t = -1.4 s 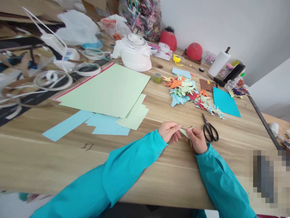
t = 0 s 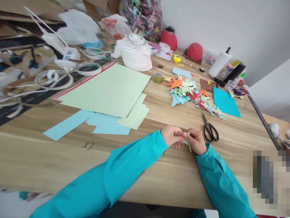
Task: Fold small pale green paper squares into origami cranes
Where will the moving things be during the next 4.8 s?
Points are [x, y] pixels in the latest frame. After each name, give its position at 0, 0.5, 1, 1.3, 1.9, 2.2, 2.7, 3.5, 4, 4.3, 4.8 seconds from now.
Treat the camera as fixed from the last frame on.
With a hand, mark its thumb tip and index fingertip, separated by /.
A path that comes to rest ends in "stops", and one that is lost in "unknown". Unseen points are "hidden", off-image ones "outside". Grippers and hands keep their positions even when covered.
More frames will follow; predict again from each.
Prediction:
pale green origami crane: [187, 140] [187, 141] [183, 128] [182, 128] [182, 129] [181, 130] [182, 127] stops
left hand: [191, 140]/[184, 140] [190, 140]/[185, 140] [185, 127]/[181, 128] [185, 127]/[181, 129] [185, 129]/[182, 132] [184, 128]/[182, 132] [186, 130]/[182, 134] [186, 127]/[185, 130] [184, 124]/[183, 128] [185, 129]/[185, 126] [183, 132]/[182, 129]
right hand: [183, 135]/[186, 141] [188, 130]/[189, 142] [184, 132]/[184, 135] [184, 132]/[185, 131] [182, 133]/[184, 136] [183, 133]/[184, 135] [184, 132]/[184, 134] [189, 127]/[186, 134] [193, 126]/[186, 128] [186, 131]/[186, 127] [184, 134]/[186, 128]

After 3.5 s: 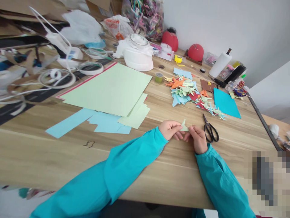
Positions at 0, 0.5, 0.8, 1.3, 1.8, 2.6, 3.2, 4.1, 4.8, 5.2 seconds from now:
left hand: [187, 126]/[185, 130] [184, 124]/[183, 127] [186, 128]/[185, 126] [183, 132]/[183, 128] [186, 132]/[184, 128] [188, 134]/[184, 131] [188, 134]/[184, 130] [187, 135]/[185, 132] [186, 133]/[187, 130] [186, 135]/[185, 135]
right hand: [190, 127]/[186, 134] [193, 126]/[186, 128] [186, 131]/[186, 127] [185, 133]/[186, 127] [185, 132]/[185, 131] [185, 134]/[186, 132] [186, 133]/[187, 132] [187, 133]/[188, 134] [188, 133]/[188, 134] [189, 130]/[189, 129]

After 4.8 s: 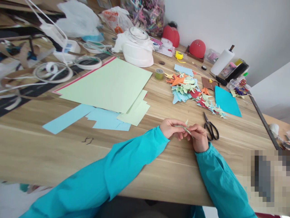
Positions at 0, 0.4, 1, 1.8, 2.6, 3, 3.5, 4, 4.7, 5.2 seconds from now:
left hand: [187, 131]/[187, 128] [186, 133]/[186, 133] [186, 131]/[186, 130] [190, 131]/[184, 133] [189, 129]/[184, 132] [190, 131]/[184, 133] [189, 131]/[183, 132] [189, 131]/[184, 133] [186, 131]/[185, 122] [186, 132]/[186, 130]
right hand: [188, 131]/[188, 132] [189, 128]/[189, 127] [187, 130]/[189, 124] [185, 132]/[187, 121] [186, 129]/[184, 137] stops

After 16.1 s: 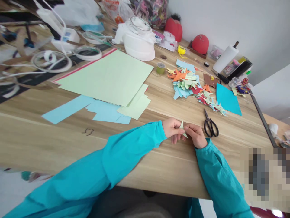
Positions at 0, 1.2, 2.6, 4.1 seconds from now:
pale green origami crane: [183, 129] [185, 130] [187, 125] [188, 127]
left hand: [189, 132]/[182, 136] [188, 133]/[183, 136] [187, 121]/[182, 124] [189, 124]/[184, 125]

